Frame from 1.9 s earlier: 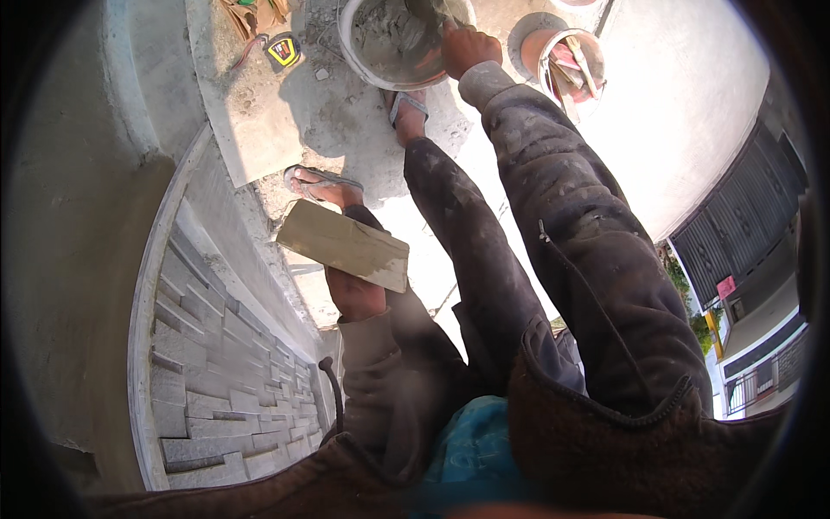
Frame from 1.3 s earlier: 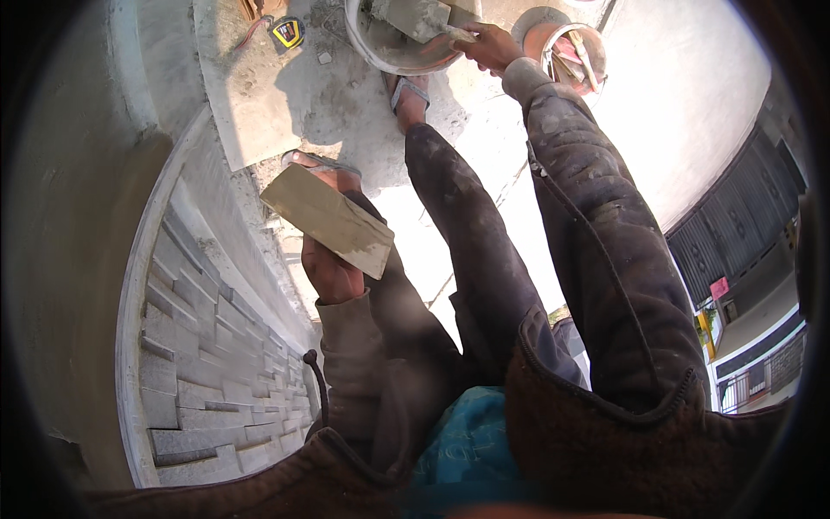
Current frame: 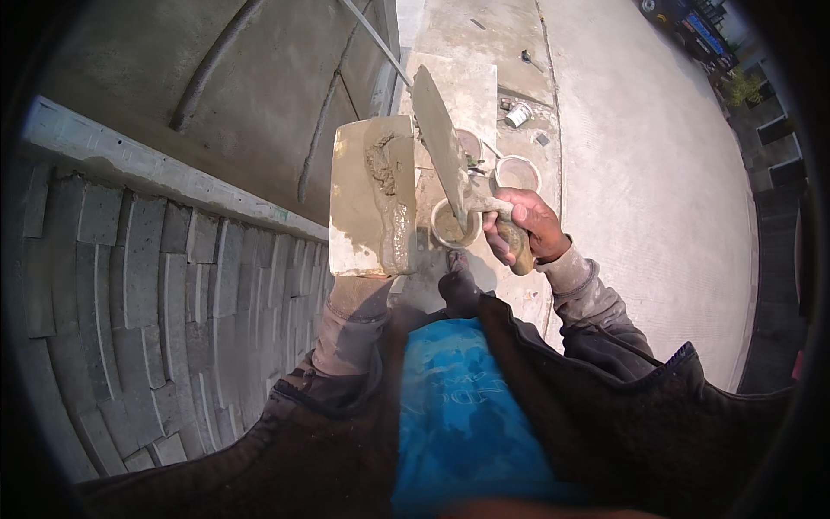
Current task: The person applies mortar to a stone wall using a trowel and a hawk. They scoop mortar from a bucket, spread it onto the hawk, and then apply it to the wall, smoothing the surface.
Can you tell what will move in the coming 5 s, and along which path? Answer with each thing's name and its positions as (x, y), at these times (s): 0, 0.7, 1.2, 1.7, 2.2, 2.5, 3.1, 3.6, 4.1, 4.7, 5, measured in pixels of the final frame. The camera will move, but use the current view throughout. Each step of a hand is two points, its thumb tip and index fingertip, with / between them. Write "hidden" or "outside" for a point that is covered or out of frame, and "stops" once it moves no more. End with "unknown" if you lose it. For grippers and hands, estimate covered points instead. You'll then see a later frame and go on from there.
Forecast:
rectangular plastering float (hawk): (372, 196) (222, 287) (273, 284) (177, 359) (289, 359) (179, 397) (255, 362) (217, 373) (207, 354) (263, 388) (243, 391)
broad-bladed mortar trowel: (444, 149) (402, 176) (358, 184) (323, 217) (247, 291) (300, 243) (238, 288) (243, 301) (251, 339) (239, 326) (337, 252)
left hand: (330, 217)/(353, 177) (234, 317)/(190, 273) (305, 311)/(257, 280) (201, 378)/(170, 354) (252, 370)/(210, 347) (210, 437)/(172, 390) (235, 375)/(225, 333) (231, 377)/(204, 378) (231, 348)/(203, 364) (240, 403)/(223, 357) (237, 418)/(220, 366)
right hand: (517, 207)/(487, 224) (477, 198)/(479, 183) (430, 175)/(422, 161) (395, 205)/(380, 195) (339, 261)/(309, 256) (376, 234)/(355, 224) (356, 279)/(341, 276) (339, 289)/(352, 311) (334, 325)/(349, 340) (307, 277)/(327, 277) (390, 226)/(415, 225)

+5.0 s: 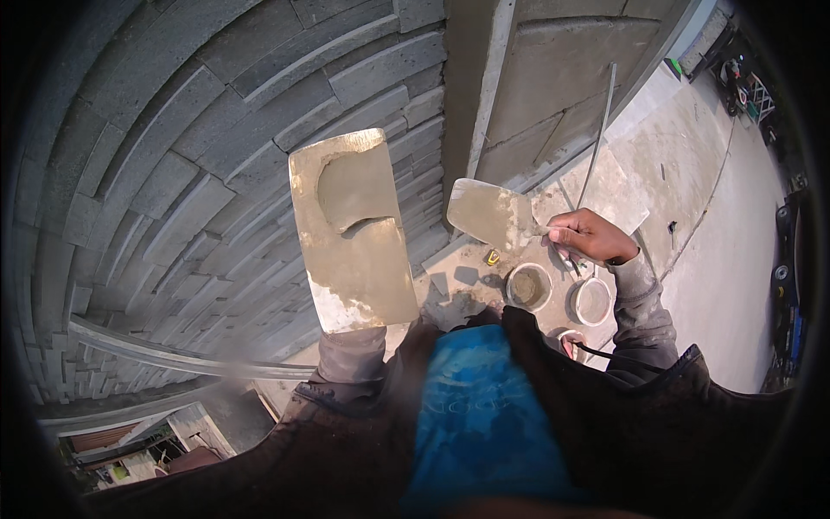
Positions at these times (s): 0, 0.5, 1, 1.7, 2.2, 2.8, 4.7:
rectangular plastering float (hawk): (351, 230) (408, 224) (441, 219) outside hidden hidden hidden
broad-bladed mortar trowel: (497, 217) (546, 302) (529, 278) hidden hidden hidden hidden
left hand: (322, 242)/(352, 195) (405, 218)/(432, 200) (422, 206)/(436, 177) unknown
right hand: (550, 234)/(557, 250) (534, 324)/(537, 321) (532, 281)/(530, 279) outside outside outside unknown

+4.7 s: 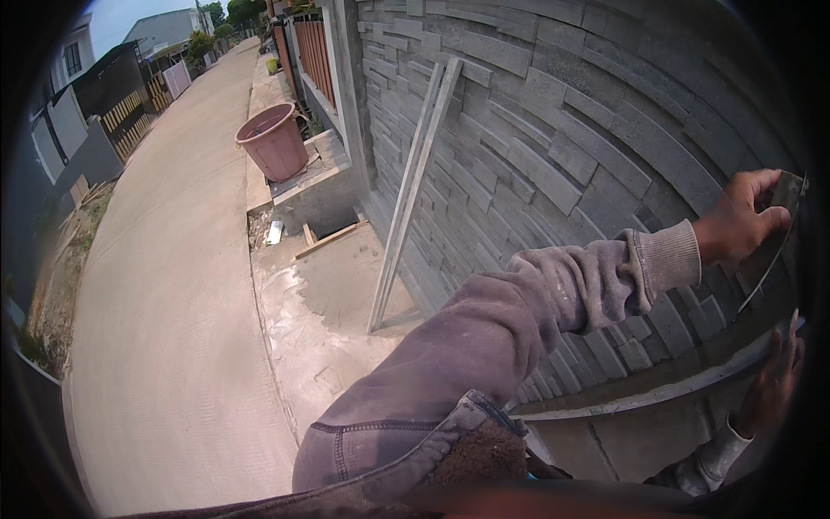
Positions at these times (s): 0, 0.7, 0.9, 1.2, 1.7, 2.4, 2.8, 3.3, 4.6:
rectangular plastering float (hawk): (773, 234) (792, 222) (793, 229) (793, 199) hidden hidden hidden (777, 250) hidden

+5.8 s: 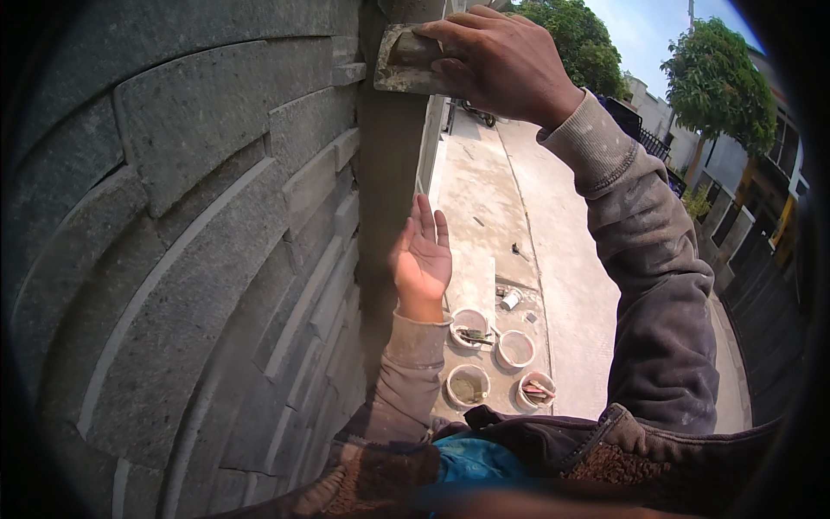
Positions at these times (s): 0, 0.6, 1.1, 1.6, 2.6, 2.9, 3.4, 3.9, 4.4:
rectangular plastering float (hawk): (428, 60) (429, 29) outside outside outside (409, 32) (412, 43) (408, 120) outside
right hand: (444, 58)/(428, 23) (460, 15)/outside outside outside outside (436, 23)/outside (427, 47)/(427, 17) (420, 144)/(400, 113) outside

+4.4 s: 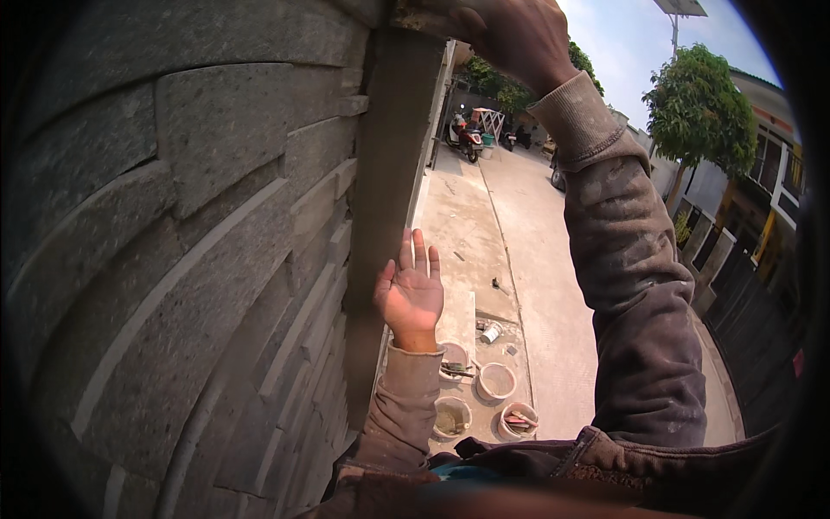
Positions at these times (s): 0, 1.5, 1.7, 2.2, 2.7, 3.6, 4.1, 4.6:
rectangular plastering float (hawk): (434, 18) (398, 144) (396, 161) (409, 174) (421, 24) (409, 86) (401, 132) (398, 187)
left hand: (389, 260)/(399, 232) (389, 266)/(399, 235) (387, 268)/(396, 237) (397, 298)/(397, 263) stops
right hand: (457, 8)/outside (418, 152)/(399, 129) (414, 176)/(393, 152) (427, 193)/(412, 164) (458, 8)/outside (438, 71)/(424, 47) (429, 131)/(415, 108) (415, 204)/(396, 177)

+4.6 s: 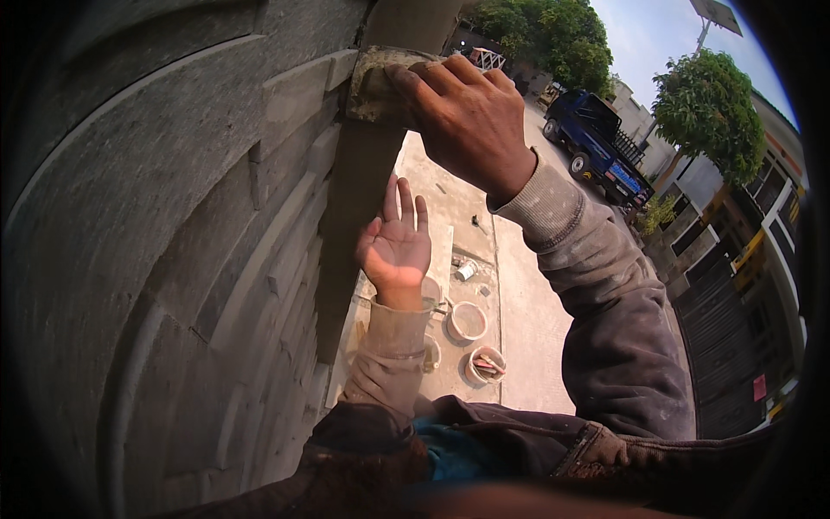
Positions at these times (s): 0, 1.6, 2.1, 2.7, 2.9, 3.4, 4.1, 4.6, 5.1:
rectangular plastering float (hawk): (399, 88) outside outside (410, 48) (402, 85) (392, 171) (385, 154) (375, 220) (369, 253)
left hand: (375, 222)/(385, 181) (374, 222)/(384, 185) (369, 222)/(376, 182) (374, 222)/(386, 183) (375, 223)/(383, 183) (379, 236)/(384, 197) (366, 262)/(367, 231) (366, 274)/(373, 240) (358, 340)/(365, 320)
right hand: (417, 111)/(399, 75) outside outside (437, 61)/(426, 27) (421, 105)/(405, 72) (411, 173)/(398, 141) (395, 170)/(377, 144) (373, 245)/(354, 221) (382, 259)/(372, 237)

